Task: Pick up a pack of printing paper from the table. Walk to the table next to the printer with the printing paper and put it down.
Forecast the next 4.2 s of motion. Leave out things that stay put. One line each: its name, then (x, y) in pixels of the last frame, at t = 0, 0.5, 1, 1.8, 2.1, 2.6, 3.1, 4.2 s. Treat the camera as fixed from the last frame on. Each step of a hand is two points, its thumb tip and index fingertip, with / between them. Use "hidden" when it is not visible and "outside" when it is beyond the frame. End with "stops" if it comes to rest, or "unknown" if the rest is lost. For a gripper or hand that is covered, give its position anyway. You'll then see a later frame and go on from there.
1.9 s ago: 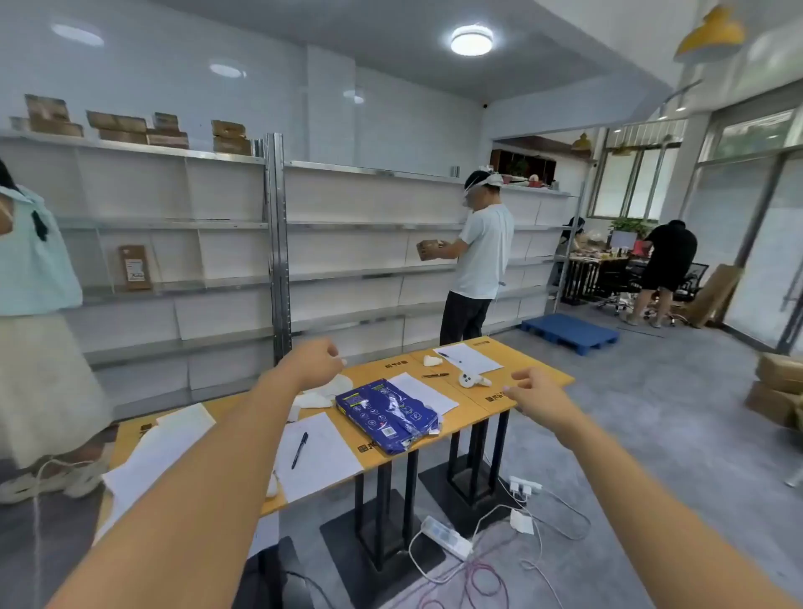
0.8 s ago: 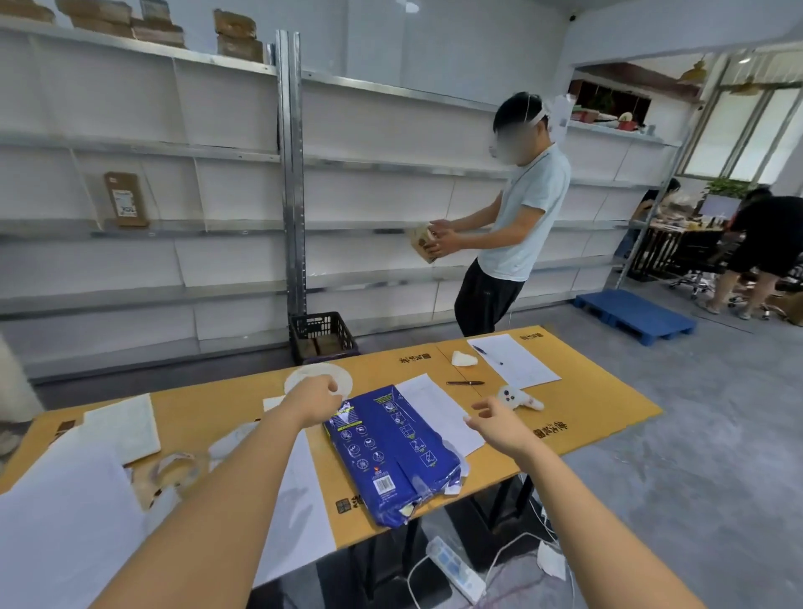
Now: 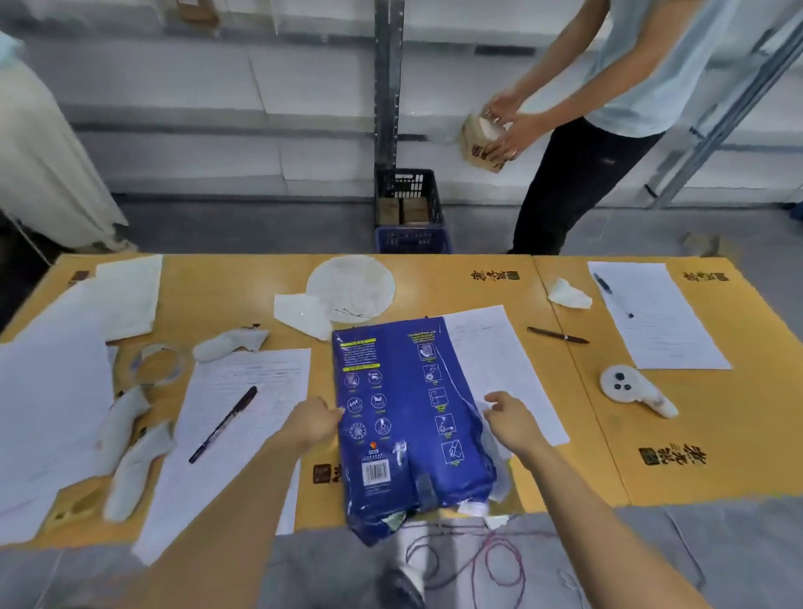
blue printing paper pack: (409, 421) (409, 419) (409, 410) (655, 534) outside hidden hidden hidden
left hand: (343, 406)/(324, 413) (363, 409)/(360, 423) (357, 386)/(364, 398) (599, 438)/(618, 446) outside unknown
right hand: (489, 411)/(488, 401) (453, 393)/(464, 401) (443, 382)/(452, 376) (780, 608)/(778, 603) unknown

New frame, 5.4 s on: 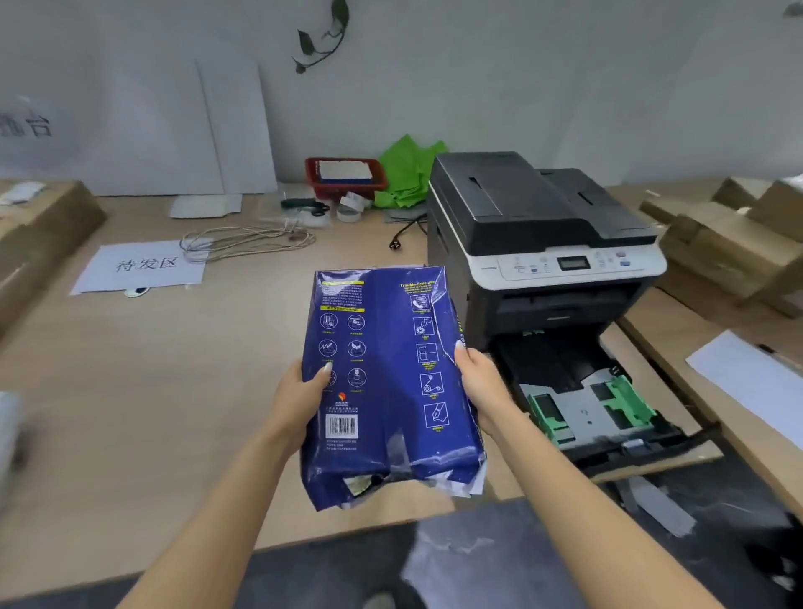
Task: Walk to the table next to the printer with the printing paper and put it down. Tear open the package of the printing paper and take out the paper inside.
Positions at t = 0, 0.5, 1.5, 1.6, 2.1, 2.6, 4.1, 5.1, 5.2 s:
blue printing paper pack: (389, 379) (374, 347) stops
left hand: (331, 366)/(334, 360) (334, 337)/(334, 334) (339, 365)/(323, 364) (340, 375)/(330, 372) (349, 397)/(345, 390) (365, 393)/(368, 376) (406, 393)/(394, 378) (382, 370)/(378, 350) (390, 370)/(388, 341)
right hand: (454, 344)/(439, 357) (419, 314)/(409, 329) (423, 337)/(423, 335) (404, 366)/(404, 370) (386, 386)/(399, 387) (393, 391)/(405, 382) (439, 389)/(438, 383) (420, 383)/(426, 368) (421, 383)/(423, 372)

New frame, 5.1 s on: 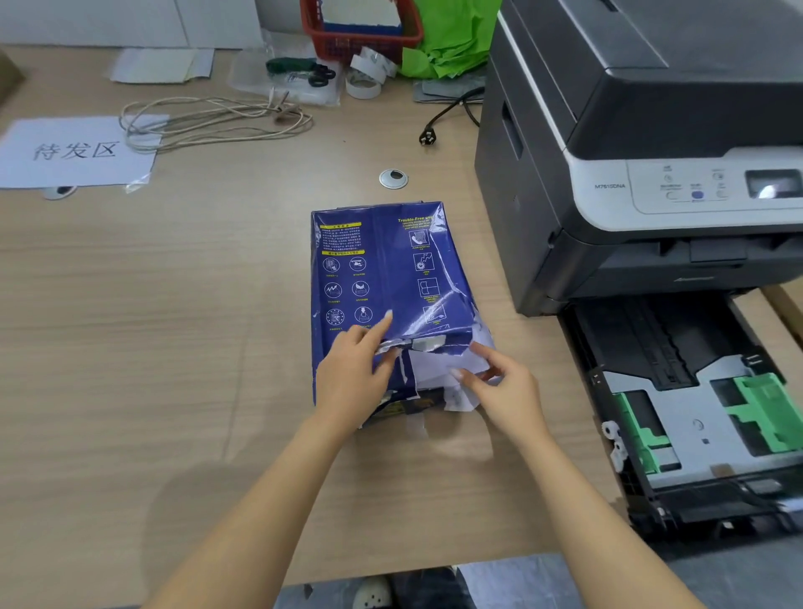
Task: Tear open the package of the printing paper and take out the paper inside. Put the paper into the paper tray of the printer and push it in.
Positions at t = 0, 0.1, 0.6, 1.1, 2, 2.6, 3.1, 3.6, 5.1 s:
blue printing paper pack: (389, 301) (390, 302) (388, 299) (388, 300) (387, 283) (388, 310) stops
stack of white paper: (433, 368) (433, 368) (433, 368) (444, 373) (430, 395) (457, 536) outside outside (696, 384)
left hand: (395, 346)/(390, 312) (407, 347)/(406, 300) (399, 367)/(368, 350) (426, 375)/(419, 374) (377, 364)/(377, 345) (351, 560)/(370, 555) outside (669, 569)/(699, 589) (641, 393)/(632, 401)
right hand: (452, 370)/(462, 343) (453, 368)/(458, 351) (460, 362)/(457, 347) (448, 352)/(473, 341) (497, 421)/(479, 394) outside/(555, 591) outside outside (768, 395)/(753, 383)

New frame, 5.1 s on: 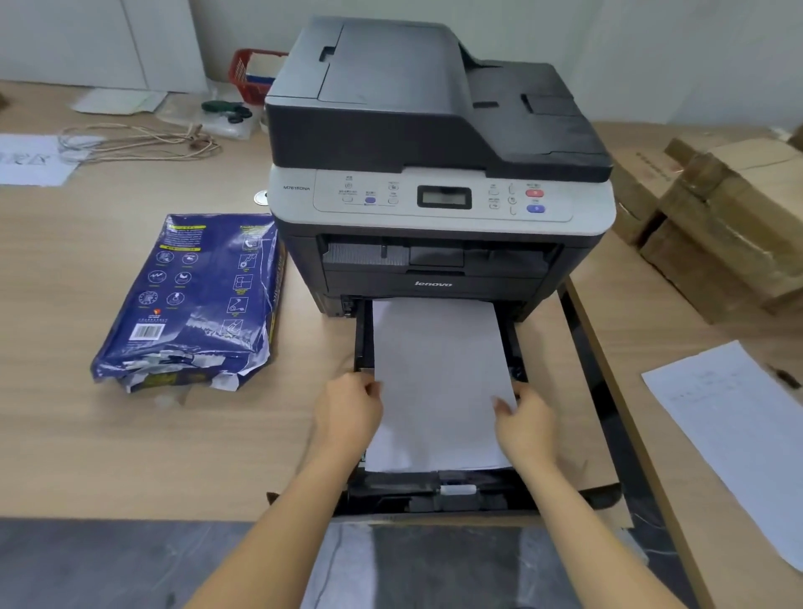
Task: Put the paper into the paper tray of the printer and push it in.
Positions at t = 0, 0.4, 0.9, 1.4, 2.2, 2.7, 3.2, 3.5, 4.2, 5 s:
black printer paper tray: (439, 408) (439, 408) (439, 408) (439, 408) (439, 408) (439, 408) (441, 426) (441, 418) (431, 350) (427, 313)
left hand: (372, 380)/(374, 391) (375, 382)/(367, 363) (367, 424)/(356, 411) (372, 432)/(359, 413) (371, 432)/(364, 413) (359, 437)/(354, 408) (322, 534)/(268, 481) (338, 516)/(299, 506) (360, 370)/(293, 353) (361, 305)/(329, 280)
right hand: (499, 397)/(500, 388) (491, 396)/(503, 391) (528, 435)/(537, 419) (523, 435)/(529, 411) (525, 437)/(524, 408) (532, 430)/(559, 405) (544, 528)/(623, 490) (513, 507)/(604, 481) (497, 375)/(558, 363) (495, 303)/(529, 299)

